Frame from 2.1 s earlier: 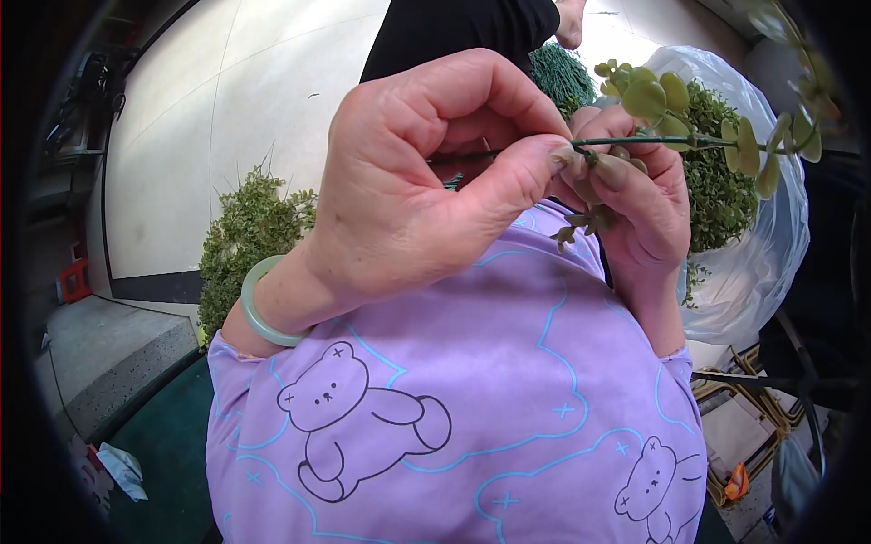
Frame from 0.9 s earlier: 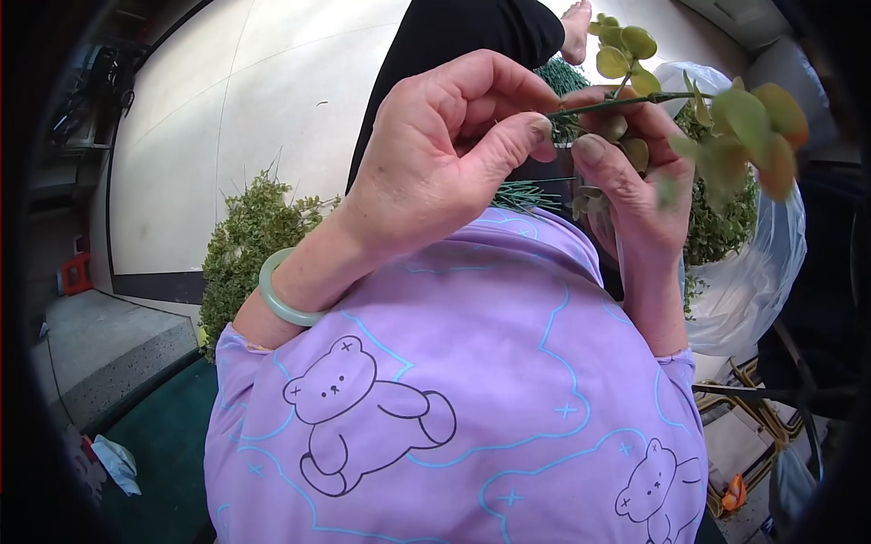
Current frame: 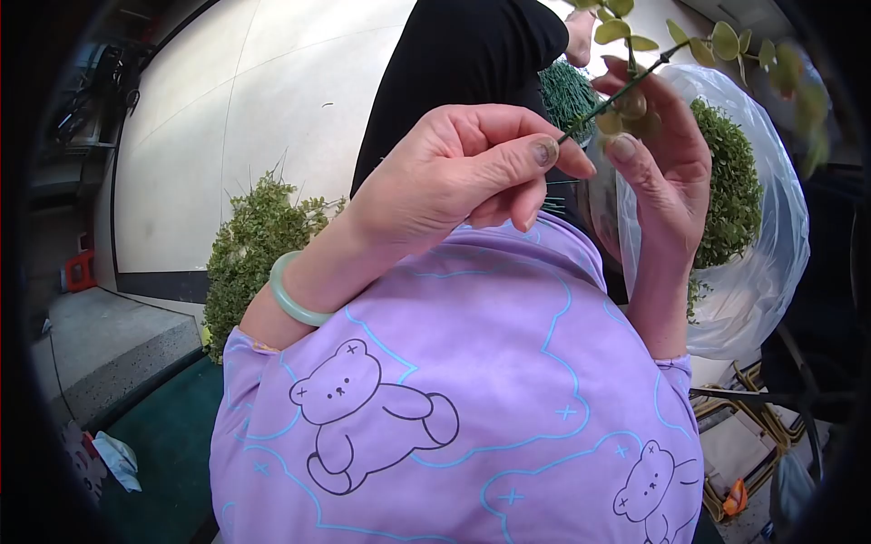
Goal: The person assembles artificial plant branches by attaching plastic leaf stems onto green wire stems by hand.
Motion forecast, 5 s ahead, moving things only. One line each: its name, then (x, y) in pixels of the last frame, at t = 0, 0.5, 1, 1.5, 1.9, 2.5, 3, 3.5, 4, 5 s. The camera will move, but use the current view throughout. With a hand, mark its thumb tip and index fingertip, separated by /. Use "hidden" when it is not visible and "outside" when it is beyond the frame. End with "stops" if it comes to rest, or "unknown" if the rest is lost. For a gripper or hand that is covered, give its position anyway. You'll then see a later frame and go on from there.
green wire stem with plastic leaves: (660, 60) (663, 93) (650, 122) (648, 175) (638, 82) (634, 74) (607, 32) (537, 24) (505, 3) (525, 40)
plastic sprig with round leaves: hidden hidden hidden hidden hidden hidden hidden hidden (653, 142) (624, 131)
left hand: (553, 145)/(573, 168) (563, 159)/(574, 162) (534, 153)/(532, 158) (529, 162)/(529, 169) (528, 116)/(525, 121) (538, 122)/(531, 122) (508, 101)/(516, 97) (510, 99)/(534, 106) (510, 99)/(531, 107) (525, 133)/(524, 133)
right hand: (609, 133)/(622, 80) (595, 150)/(600, 123) (562, 150)/(577, 120) (558, 180)/(568, 148) (542, 216)/(558, 215) (553, 121)/(559, 107) (713, 135)/(700, 159) (706, 186)/(714, 167) (689, 168)/(673, 134) (657, 192)/(742, 141)

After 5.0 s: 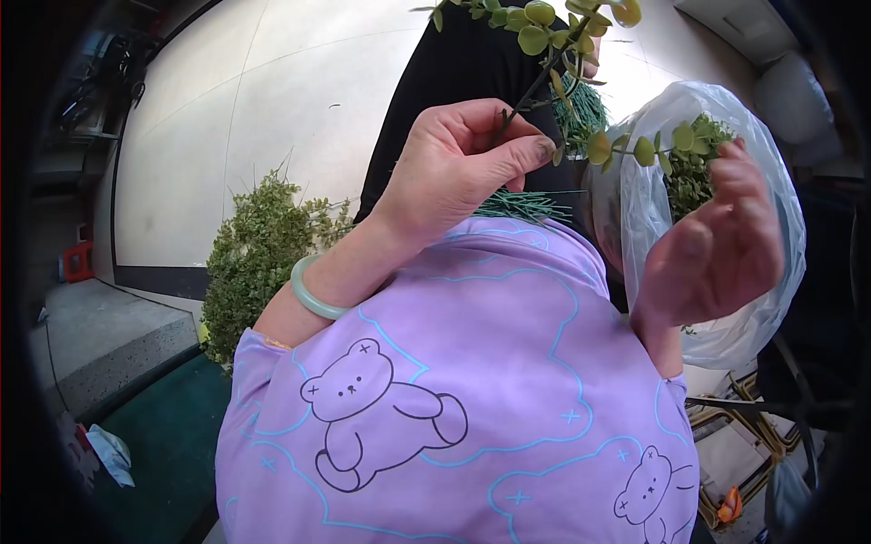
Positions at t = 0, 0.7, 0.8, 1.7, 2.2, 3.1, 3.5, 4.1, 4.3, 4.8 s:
green wire stem with plastic leaves: (551, 57) (566, 59) (538, 50) (642, 54) (613, 69) (638, 53) (720, 251) (707, 261) (707, 258) (704, 216)
plastic sprig with round leaves: (640, 150) (610, 180) (620, 190) (609, 186) (600, 200) (625, 178) (638, 181) (648, 208) (647, 208) (642, 220)
left hand: (547, 147)/(545, 146) (494, 83)/(546, 145) (460, 72)/(535, 124) (554, 163)/(554, 138) (547, 157)/(546, 160) (562, 109)/(569, 113) (600, 219)/(619, 204) (587, 222)/(618, 224) (588, 218)/(616, 219) (580, 201)/(592, 189)
right hand: (671, 209)/(749, 166) (581, 172)/(590, 155) (591, 178)/(604, 160) (578, 169)/(577, 149) (561, 192)/(568, 176) (605, 159)/(602, 143) (636, 190)/(631, 163) (642, 228)/(643, 202) (638, 226)/(639, 200) (610, 213)/(625, 186)

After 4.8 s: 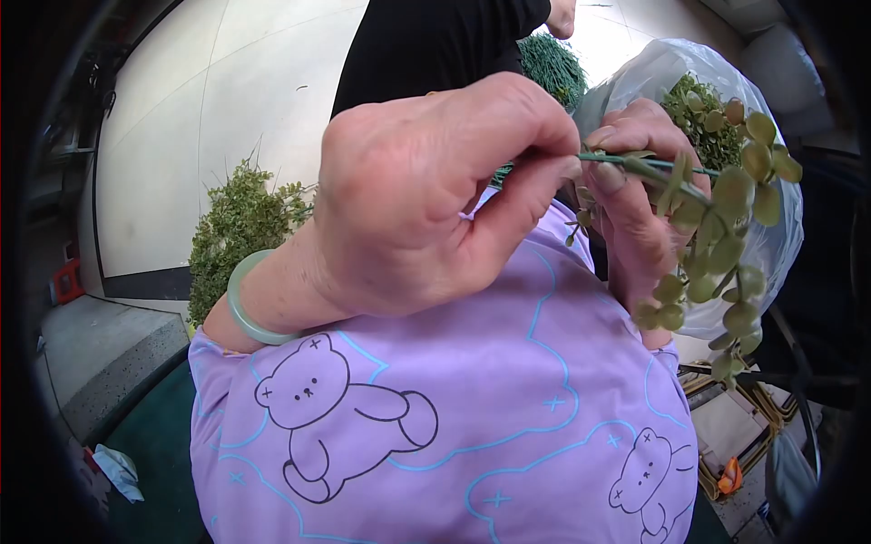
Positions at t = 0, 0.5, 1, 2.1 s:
green wire stem with plastic leaves: (701, 174) (693, 152) (693, 171) (652, 135)
plastic sprig with round leaves: (623, 180) (646, 183) (649, 198) (615, 175)
left hand: (541, 158)/(554, 141) (539, 155)/(542, 145) (538, 160)/(553, 168) (514, 151)/(506, 153)
right hand: (582, 172)/(600, 139) (577, 163)/(599, 151) (576, 170)/(584, 155) (543, 149)/(564, 141)

